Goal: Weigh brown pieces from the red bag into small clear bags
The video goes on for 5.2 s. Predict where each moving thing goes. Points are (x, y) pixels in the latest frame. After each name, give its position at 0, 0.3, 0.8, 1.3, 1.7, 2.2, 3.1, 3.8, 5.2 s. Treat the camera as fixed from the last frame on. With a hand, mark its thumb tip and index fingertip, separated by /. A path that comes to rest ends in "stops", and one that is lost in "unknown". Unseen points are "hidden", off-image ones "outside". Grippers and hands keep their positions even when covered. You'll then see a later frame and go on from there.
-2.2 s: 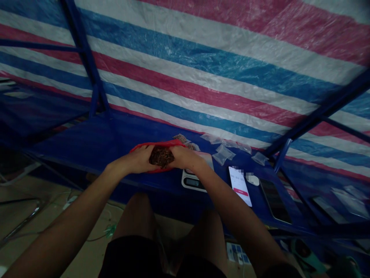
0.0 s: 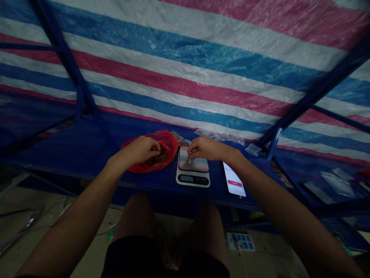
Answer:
left hand: (158, 153)/(160, 154) (157, 154)/(158, 155) (182, 151)/(185, 152) (194, 154)/(197, 159) (191, 154)/(197, 155) (191, 154)/(200, 145) (157, 155)/(159, 152) (158, 152)/(160, 153) (195, 153)/(198, 156)
right hand: (191, 157)/(190, 160) (190, 154)/(187, 158) (201, 155)/(197, 157) (203, 158)/(199, 160) (201, 154)/(198, 155) (197, 153)/(193, 155) (212, 153)/(209, 155) (214, 158)/(213, 159) (213, 158)/(211, 161)

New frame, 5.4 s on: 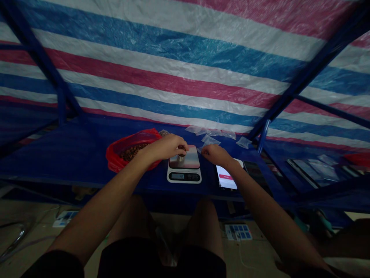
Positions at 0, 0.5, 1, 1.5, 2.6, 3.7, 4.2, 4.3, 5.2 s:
left hand: (185, 152)/(188, 155) (184, 154)/(187, 154) (183, 149)/(187, 150) (177, 152)/(179, 154) (181, 153)/(178, 151) (159, 161)/(163, 161) (160, 169)/(163, 170) stops
right hand: (205, 154)/(203, 157) (205, 154)/(203, 157) (205, 155)/(202, 156) (189, 149)/(185, 148) (184, 147)/(184, 152) (192, 158)/(189, 161) (184, 149)/(181, 153) (184, 149)/(182, 154) (206, 152)/(206, 156)

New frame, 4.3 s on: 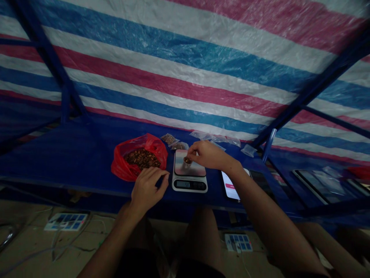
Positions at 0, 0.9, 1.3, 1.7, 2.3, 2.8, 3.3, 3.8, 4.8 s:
small clear zip bag: hidden (209, 156) (216, 146) (189, 166) (179, 166) (167, 166) (173, 161) stops
left hand: (167, 176)/(169, 177) (165, 177)/(168, 177) (164, 176)/(168, 172) (199, 181)/(197, 150) (184, 174)/(180, 155) (175, 170)/(173, 155) (179, 164)/(177, 149) (180, 169)/(178, 155) (179, 168)/(175, 155)
right hand: (192, 156)/(189, 160) (213, 159)/(212, 163) (222, 148)/(219, 151) (197, 175)/(193, 177) (187, 164)/(185, 167) (195, 164)/(197, 153) (190, 168)/(192, 158) (191, 165)/(189, 158) (179, 163)/(170, 154)

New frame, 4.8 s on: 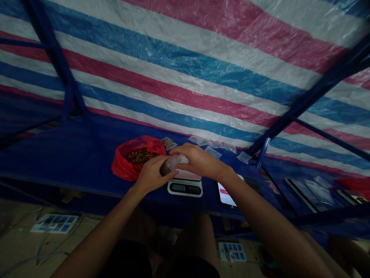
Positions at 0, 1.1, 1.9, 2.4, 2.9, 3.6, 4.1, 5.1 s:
small clear zip bag: (171, 164) (164, 166) (192, 148) (195, 150) stops
left hand: (175, 171)/(172, 158) (171, 171)/(168, 158) (149, 166)/(153, 159) (149, 159)/(152, 162) (145, 157)/(148, 161) (186, 160)/(191, 161) (188, 158)/(193, 160) (152, 156)/(157, 159)
right hand: (175, 166)/(167, 157) (167, 168)/(165, 171) (197, 151)/(199, 156) (207, 150)/(208, 157) (209, 157)/(209, 164) (207, 159)/(206, 166) (204, 158)/(203, 164) (200, 159)/(200, 166)

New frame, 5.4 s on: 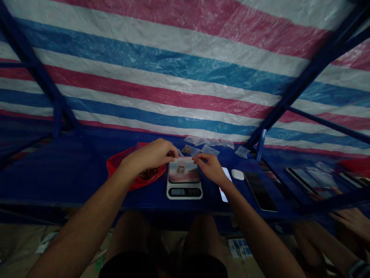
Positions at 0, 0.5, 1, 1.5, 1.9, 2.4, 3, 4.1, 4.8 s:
left hand: (174, 159)/(179, 161) (181, 164)/(187, 167) (183, 164)/(194, 162) (183, 160)/(187, 158) (142, 174)/(145, 165) (142, 167)/(145, 169) (168, 158)/(172, 160) (186, 168)/(193, 161) unknown
right hand: (194, 158)/(192, 163) (196, 158)/(194, 162) (196, 159)/(193, 162) (195, 159)/(192, 160) (194, 159)/(193, 154) (197, 161)/(196, 156) (196, 158)/(195, 154) (194, 160)/(192, 160) (192, 165)/(184, 163)

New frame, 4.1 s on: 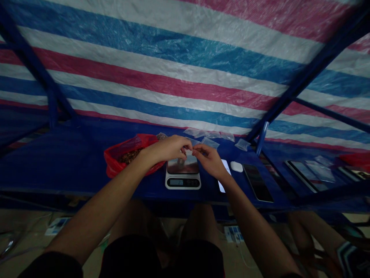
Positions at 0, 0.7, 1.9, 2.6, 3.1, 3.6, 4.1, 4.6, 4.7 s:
right hand: (192, 151)/(190, 151) (190, 156)/(182, 154) (193, 152)/(190, 151) (189, 156)/(185, 154) (187, 156)/(185, 158) (187, 156)/(185, 157) (188, 154)/(186, 156) (184, 169)/(185, 169) (184, 169)/(184, 170)

